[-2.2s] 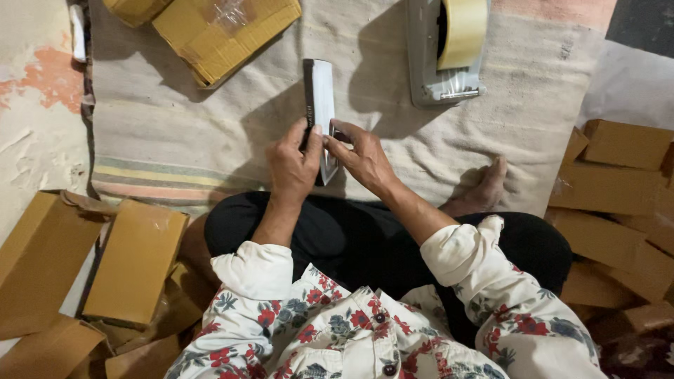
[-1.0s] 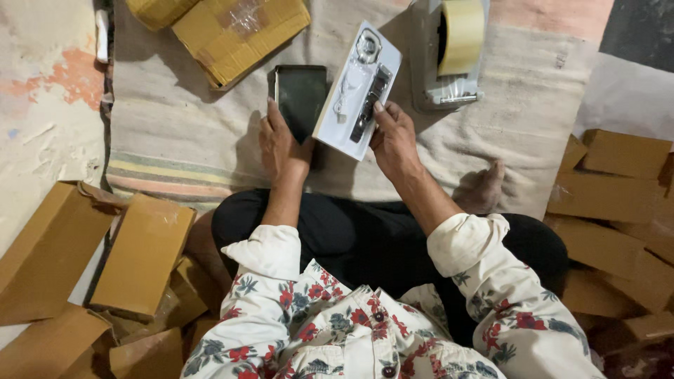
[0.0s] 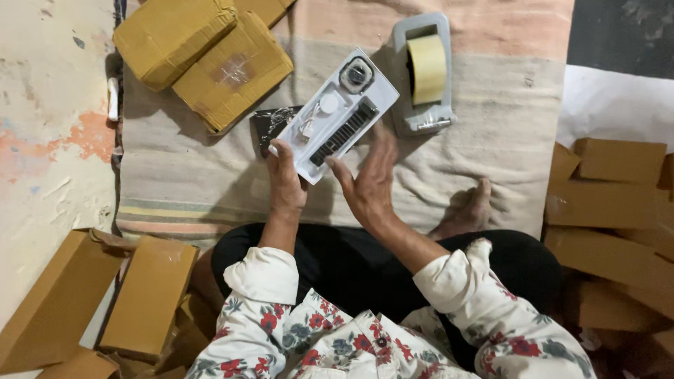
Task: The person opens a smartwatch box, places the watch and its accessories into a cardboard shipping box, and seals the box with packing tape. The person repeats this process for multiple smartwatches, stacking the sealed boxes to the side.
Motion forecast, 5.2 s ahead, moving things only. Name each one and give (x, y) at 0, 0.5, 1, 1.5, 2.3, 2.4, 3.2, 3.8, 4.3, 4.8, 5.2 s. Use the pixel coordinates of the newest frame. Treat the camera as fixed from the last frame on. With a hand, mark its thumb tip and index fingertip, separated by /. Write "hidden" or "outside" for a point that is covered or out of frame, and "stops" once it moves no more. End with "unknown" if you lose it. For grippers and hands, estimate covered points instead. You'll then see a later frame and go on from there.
black printed smartwatch box lid: (282, 128) (282, 128) (282, 128) (282, 128) (282, 128) (282, 128) (282, 128) (282, 128) (303, 127) (278, 127) (261, 117)
white tray with smartwatch and accessories: (335, 116) (334, 153) (323, 121) (325, 114) (350, 125) (351, 122) (323, 115) (327, 102) (435, 63) (414, 71) (356, 103)
left hand: (276, 147)/(297, 128) (286, 144)/(312, 142) (251, 135)/(281, 111) (306, 136)/(295, 117) (325, 146)/(322, 131) (322, 142)/(322, 131) (267, 128)/(292, 114) (267, 133)/(299, 114) (332, 161)/(310, 96) (293, 161)/(257, 108) (286, 140)/(239, 82)
right hand: (330, 158)/(376, 119) (326, 143)/(350, 83) (352, 126)/(367, 108) (363, 127)/(369, 117) (325, 150)/(360, 88) (305, 172)/(330, 106) (327, 131)/(358, 77) (363, 119)/(360, 114) (466, 86)/(465, 80) (437, 96)/(437, 89) (386, 119)/(385, 108)

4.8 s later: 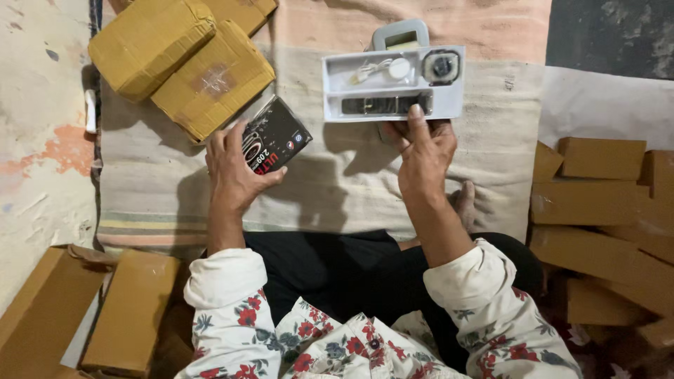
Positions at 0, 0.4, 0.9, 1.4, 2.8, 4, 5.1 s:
black printed smartwatch box lid: (265, 141) (235, 126) (293, 123) (269, 158) (299, 170) (267, 127) (351, 144)
white tray with smartwatch and accessories: (393, 84) (339, 115) (330, 153) (381, 64) (321, 116) (359, 99) (341, 146)
left hand: (281, 173)/(244, 123) (270, 153)/(225, 99) (319, 157)/(288, 91) (283, 178)/(241, 128) (307, 191)/(292, 148) (278, 147)/(249, 90) (359, 161)/(306, 111)
right hand: (415, 107)/(416, 100) (368, 130)/(367, 120) (337, 146)/(333, 131) (418, 97)/(417, 82) (351, 132)/(348, 127) (389, 115)/(386, 105) (355, 127)/(346, 125)

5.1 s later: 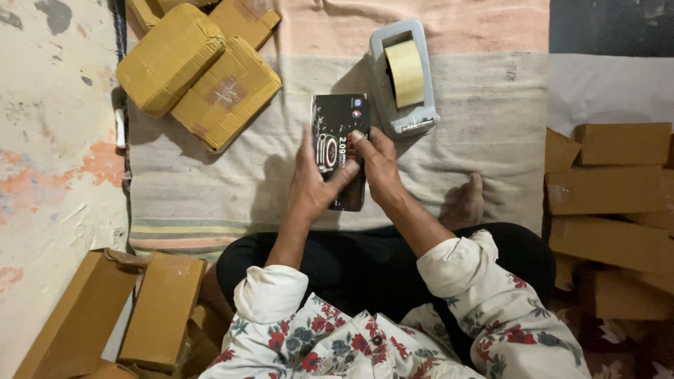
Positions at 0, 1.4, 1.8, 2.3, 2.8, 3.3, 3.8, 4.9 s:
black printed smartwatch box lid: (340, 149) (336, 133) (332, 130) (322, 137) stops
small brown cardboard shipping box: hidden hidden hidden outside (259, 11) (264, 57) (281, 184) (292, 209)
large yellow taped carton: (171, 59) (171, 59) (171, 59) (171, 59) (168, 61) (155, 77) (173, 108) (173, 108)
flat yellow carton with tape patch: (226, 94) (226, 94) (226, 94) (226, 94) (195, 118) (205, 115) (213, 163) (213, 163)
left hand: (357, 165)/(304, 122) (324, 166)/(318, 152) (320, 164)/(315, 152) (309, 114)/(304, 115) outside (301, 93)/(328, 74) (307, 233)/(229, 203) (254, 161)/(263, 168)
right hand: (353, 133)/(346, 132) (332, 177)/(337, 127) (352, 177)/(344, 142) (363, 221)/(358, 189) (323, 264)/(315, 220) (346, 225)/(344, 194) (314, 165)/(314, 151) (301, 208)/(309, 170)

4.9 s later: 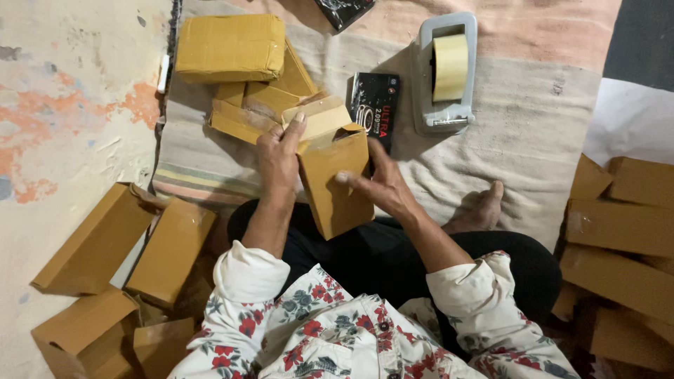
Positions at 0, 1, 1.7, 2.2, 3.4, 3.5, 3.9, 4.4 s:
black printed smartwatch box lid: (373, 114) (373, 114) (373, 114) (373, 114) (392, 119) (388, 131) (374, 164) hidden
small brown cardboard shipping box: (335, 177) (371, 205) (370, 215) (361, 214) (339, 231) (341, 234) (348, 233) (349, 235)
left hand: (300, 122)/(306, 131) (364, 166)/(347, 146) (329, 160)/(336, 155) (335, 171)/(341, 156) (327, 155)/(334, 173) (330, 155)/(336, 171) (337, 158)/(339, 173) (335, 158)/(338, 173)
right hand: (341, 177)/(352, 142) (394, 148)/(400, 124) (391, 157)/(376, 153) (387, 158)/(374, 141) (400, 129)/(407, 114) (397, 137)/(404, 116) (387, 168)/(402, 132) (379, 200)/(394, 178)

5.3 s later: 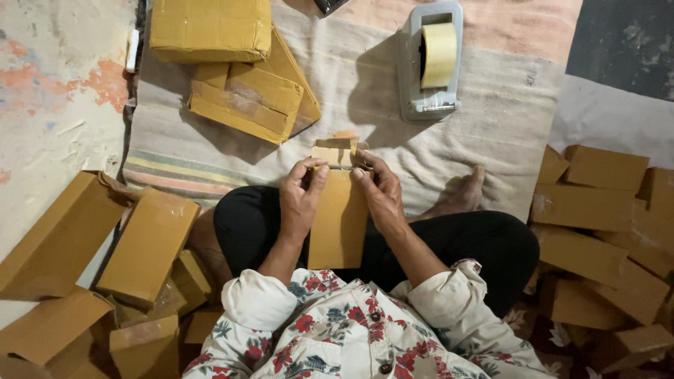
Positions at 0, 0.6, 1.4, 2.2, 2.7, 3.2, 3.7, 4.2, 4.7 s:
small brown cardboard shipping box: (338, 214) (336, 221) (351, 190) (353, 154) (345, 147) (342, 132) (338, 136) (351, 142) (351, 144)
strip of clear packing tape: hidden hidden hidden hidden hidden (423, 82) (417, 105) (420, 109) (423, 112)
left hand: (325, 167)/(325, 162) (344, 166)/(346, 156) (346, 167)/(357, 149) (369, 124)/(359, 122) (384, 150)/(360, 106) (414, 108)/(359, 90) (379, 126)/(361, 106) (377, 150)/(358, 103) (375, 138)/(360, 104)
right hand: (356, 171)/(356, 154) (349, 175)/(351, 177) (361, 181)/(361, 173) (366, 149)/(378, 145) (435, 88)/(445, 91) (425, 77)/(431, 89) (418, 114)/(414, 128) (419, 118)/(421, 133) (422, 119)/(423, 135)

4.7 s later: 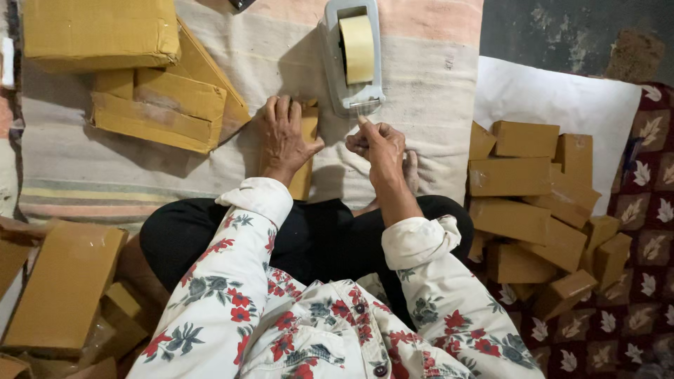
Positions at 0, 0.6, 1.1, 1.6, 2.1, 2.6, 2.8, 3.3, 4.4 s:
small brown cardboard shipping box: (294, 149) (294, 160) (299, 161) (295, 157) (296, 158) (292, 153) (285, 146) (287, 150) (304, 162)
strip of clear packing tape: (363, 112) (364, 119) (369, 118) (371, 122) (362, 139) (339, 136) (315, 132) (305, 118) (307, 118)
left hand: (318, 140)/(298, 107) (297, 106)/(299, 100) (328, 151)/(308, 128) (325, 155)/(302, 128) (327, 158)/(305, 129) (331, 165)/(295, 122) (319, 161)/(289, 121) (325, 165)/(296, 128) (309, 112)/(307, 110)
right hand: (363, 119)/(366, 134) (365, 127)/(366, 143) (368, 127)/(368, 143) (372, 130)/(374, 144) (362, 138)/(367, 148) (342, 137)/(341, 150) (320, 133)/(319, 139) (309, 109)/(308, 117) (312, 122)/(308, 132)

